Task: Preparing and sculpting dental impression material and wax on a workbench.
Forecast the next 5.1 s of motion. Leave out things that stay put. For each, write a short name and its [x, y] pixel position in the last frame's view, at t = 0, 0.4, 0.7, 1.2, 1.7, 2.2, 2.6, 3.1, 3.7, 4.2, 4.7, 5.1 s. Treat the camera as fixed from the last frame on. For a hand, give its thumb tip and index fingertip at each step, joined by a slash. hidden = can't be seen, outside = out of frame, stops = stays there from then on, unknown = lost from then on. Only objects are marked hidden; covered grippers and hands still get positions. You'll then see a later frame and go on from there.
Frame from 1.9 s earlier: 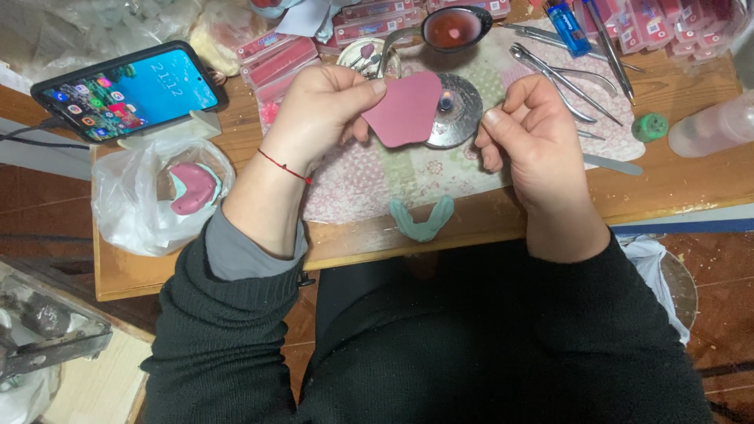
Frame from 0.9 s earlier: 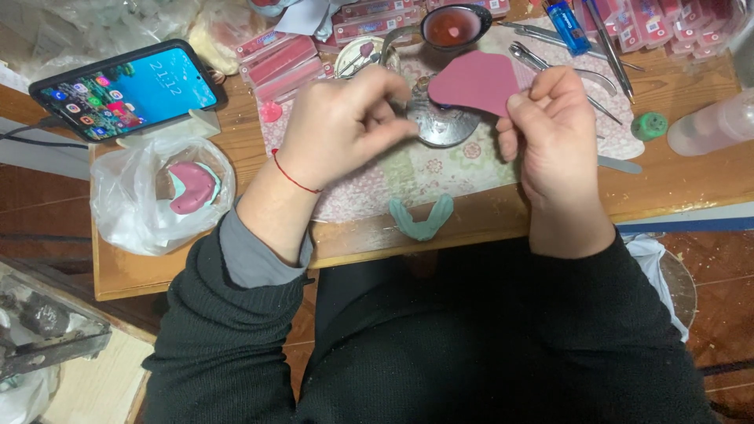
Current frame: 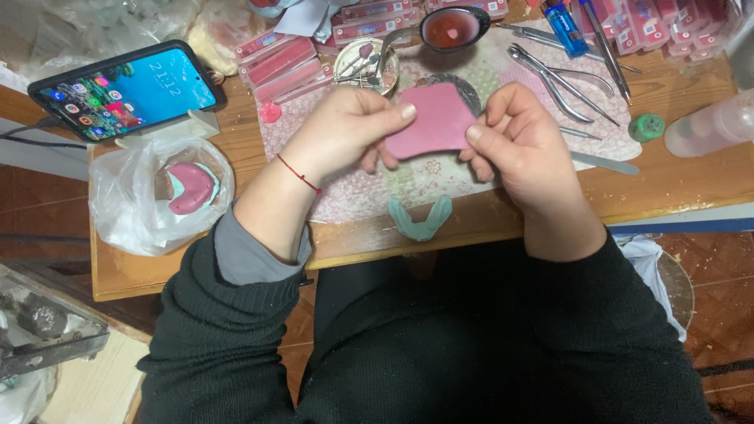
pink wax sheet: [431, 121] [402, 101] [406, 105] [436, 137] [447, 107] [435, 115] [452, 106] [466, 84] [435, 112] [487, 97] [421, 92] [427, 108]
left hand: [409, 110]/[401, 135] [388, 90]/[392, 111] [391, 94]/[394, 114] [414, 121]/[415, 107] [394, 96]/[391, 85] [402, 97]/[397, 72] [414, 119]/[406, 109] [426, 104]/[420, 104] [397, 119]/[393, 112] [438, 120]/[432, 118] [381, 99]/[376, 90] [392, 92]/[379, 67]
right hand: [473, 128]/[489, 118] [486, 112]/[497, 106] [491, 109]/[500, 106] [494, 115]/[488, 101] [492, 105]/[513, 95] [479, 112]/[495, 100] [502, 104]/[498, 102] [508, 102]/[515, 109] [476, 138]/[485, 134] [539, 113]/[543, 121] [461, 117]/[471, 115] [474, 92]/[489, 79]

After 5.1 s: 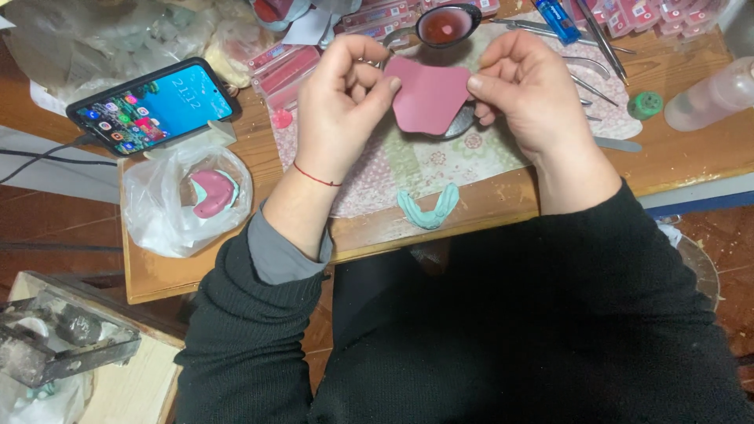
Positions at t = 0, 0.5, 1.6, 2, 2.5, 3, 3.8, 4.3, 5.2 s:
pink wax sheet: [428, 95] [426, 97] [460, 85] [426, 77] [428, 95] [428, 108] [454, 85] [450, 83] [420, 96]
left hand: [394, 82]/[380, 59] [393, 83]/[380, 54] [417, 105]/[414, 102] [380, 85]/[383, 82] [386, 85]/[376, 74] [397, 95]/[386, 69] [409, 96]/[407, 86] [401, 98]/[395, 91] [383, 82]/[374, 64]
right hand: [473, 78]/[486, 64] [469, 80]/[497, 66] [510, 79]/[513, 79] [466, 99]/[473, 97] [472, 96]/[476, 85] [469, 82]/[494, 68] [497, 84]/[504, 76] [496, 84]/[503, 77] [467, 89]/[470, 76]

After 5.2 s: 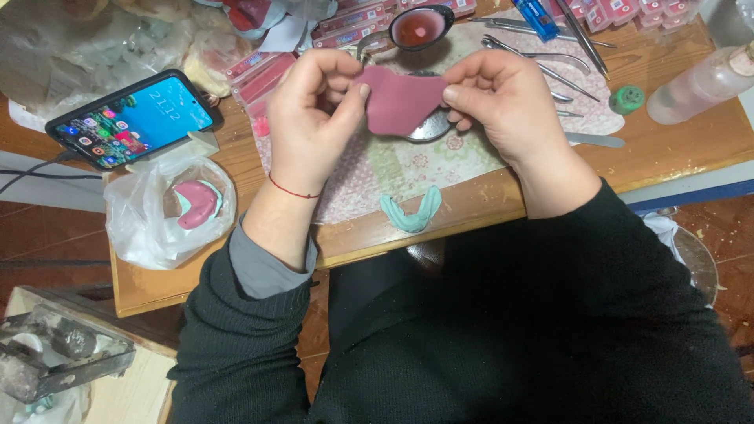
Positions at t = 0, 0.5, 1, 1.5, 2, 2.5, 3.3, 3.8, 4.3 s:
pink wax sheet: [401, 100] [406, 114] [407, 88] [433, 93] [455, 84] [412, 83] [407, 111] [395, 100] [439, 92]
left hand: [363, 89]/[352, 71] [374, 100]/[365, 79] [369, 87]/[371, 61] [386, 107]/[382, 99] [408, 109]/[407, 108] [364, 91]/[361, 90] [368, 96]/[353, 73] [355, 90]/[347, 58] [383, 110]/[384, 102]
right hand: [448, 91]/[450, 79] [448, 90]/[475, 69] [444, 98]/[446, 68] [476, 89]/[482, 83] [502, 75]/[505, 71] [462, 98]/[463, 96] [453, 87]/[475, 70] [441, 100]/[447, 66] [483, 85]/[488, 81]

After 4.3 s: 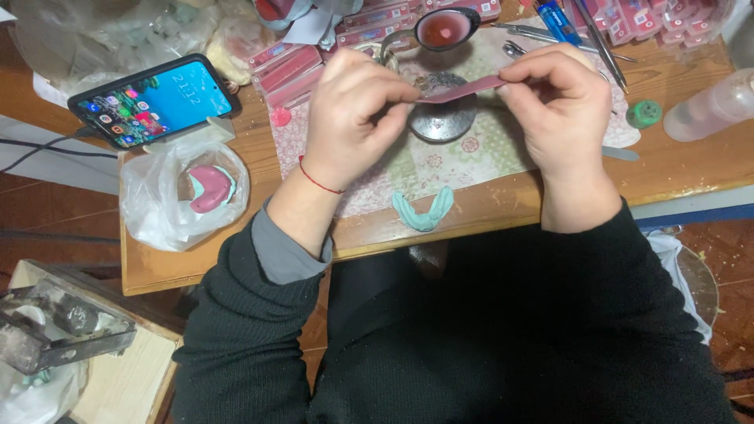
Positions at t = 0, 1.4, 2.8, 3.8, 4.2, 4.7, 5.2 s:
pink wax sheet: [462, 90] [417, 205] [416, 210] [420, 214] [422, 216] [431, 199] [434, 192]
left hand: [406, 103]/[409, 95] [383, 196]/[376, 191] [396, 198]/[385, 195] [402, 205]/[387, 205] [404, 203]/[390, 204] [441, 247]/[430, 207] [421, 216]/[429, 194]
right hand: [504, 87]/[509, 82] [449, 182]/[448, 176] [430, 185]/[441, 180] [429, 196]/[444, 185] [432, 191]/[445, 184] [445, 174]/[454, 174] [444, 170]/[454, 172]

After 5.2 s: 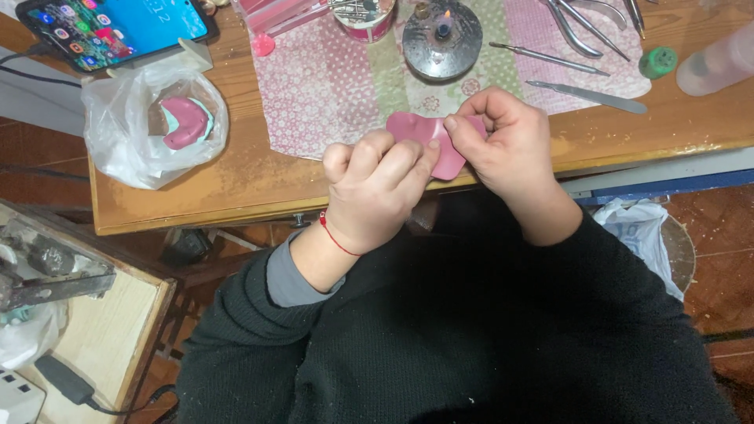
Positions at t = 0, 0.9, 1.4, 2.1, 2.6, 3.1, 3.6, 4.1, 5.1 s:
pink wax sheet: [438, 141] [425, 151] [427, 156] [432, 158] [435, 172] [437, 170] [434, 169] [412, 168] [431, 156]
left hand: [423, 165]/[434, 140] [417, 175]/[413, 162] [417, 178]/[414, 168] [414, 181]/[418, 165] [401, 174]/[419, 165] [398, 172]/[411, 163] [395, 169]/[399, 159] [399, 146]/[387, 151] [408, 137]/[390, 139]
right hand: [450, 118]/[461, 121] [427, 170]/[431, 148] [434, 177]/[438, 155] [445, 179]/[447, 156] [437, 187]/[441, 163] [430, 190]/[434, 162] [432, 188]/[433, 164] [414, 181]/[423, 157] [469, 159]/[479, 97]

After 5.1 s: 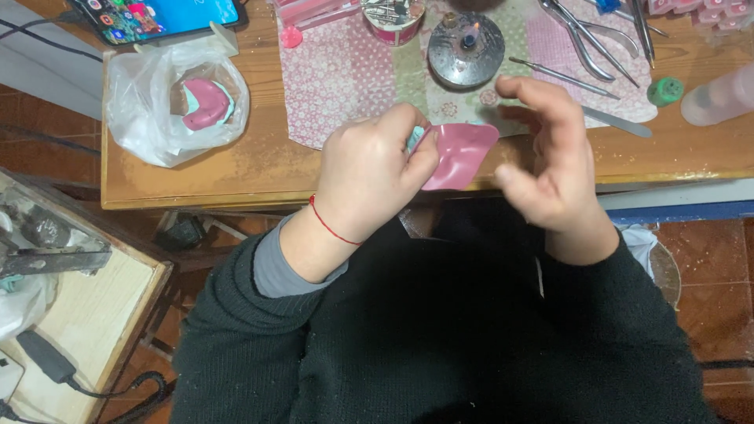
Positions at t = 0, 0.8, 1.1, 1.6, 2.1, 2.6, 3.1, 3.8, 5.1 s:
pink wax sheet: [456, 154] [467, 157] [474, 157] [462, 153] [464, 152] [460, 145] [444, 117] [430, 115] [429, 125]
mint green horseshoe dental cast: [434, 145] [450, 146] hidden hidden hidden [450, 132] [431, 123] [400, 108] [405, 111]
translucent plastic bottle with nozzle: [720, 98] [720, 98] [720, 98] [720, 98] [720, 98] [720, 98] [720, 98] [485, 169] [629, 113]
left hand: [436, 133]/[417, 134] [455, 144]/[443, 104] [453, 166]/[463, 134] [442, 157]/[461, 142] [445, 159]/[447, 154] [450, 150]/[437, 74] [433, 120]/[430, 54] [413, 115]/[391, 36] [412, 122]/[401, 53]
right hand: [493, 160]/[509, 100] [477, 126]/[475, 123] [479, 121]/[480, 121] [477, 118]/[477, 122] [479, 123]/[482, 130] [484, 126]/[488, 124] outside [462, 195]/[494, 134] [590, 132]/[636, 100]

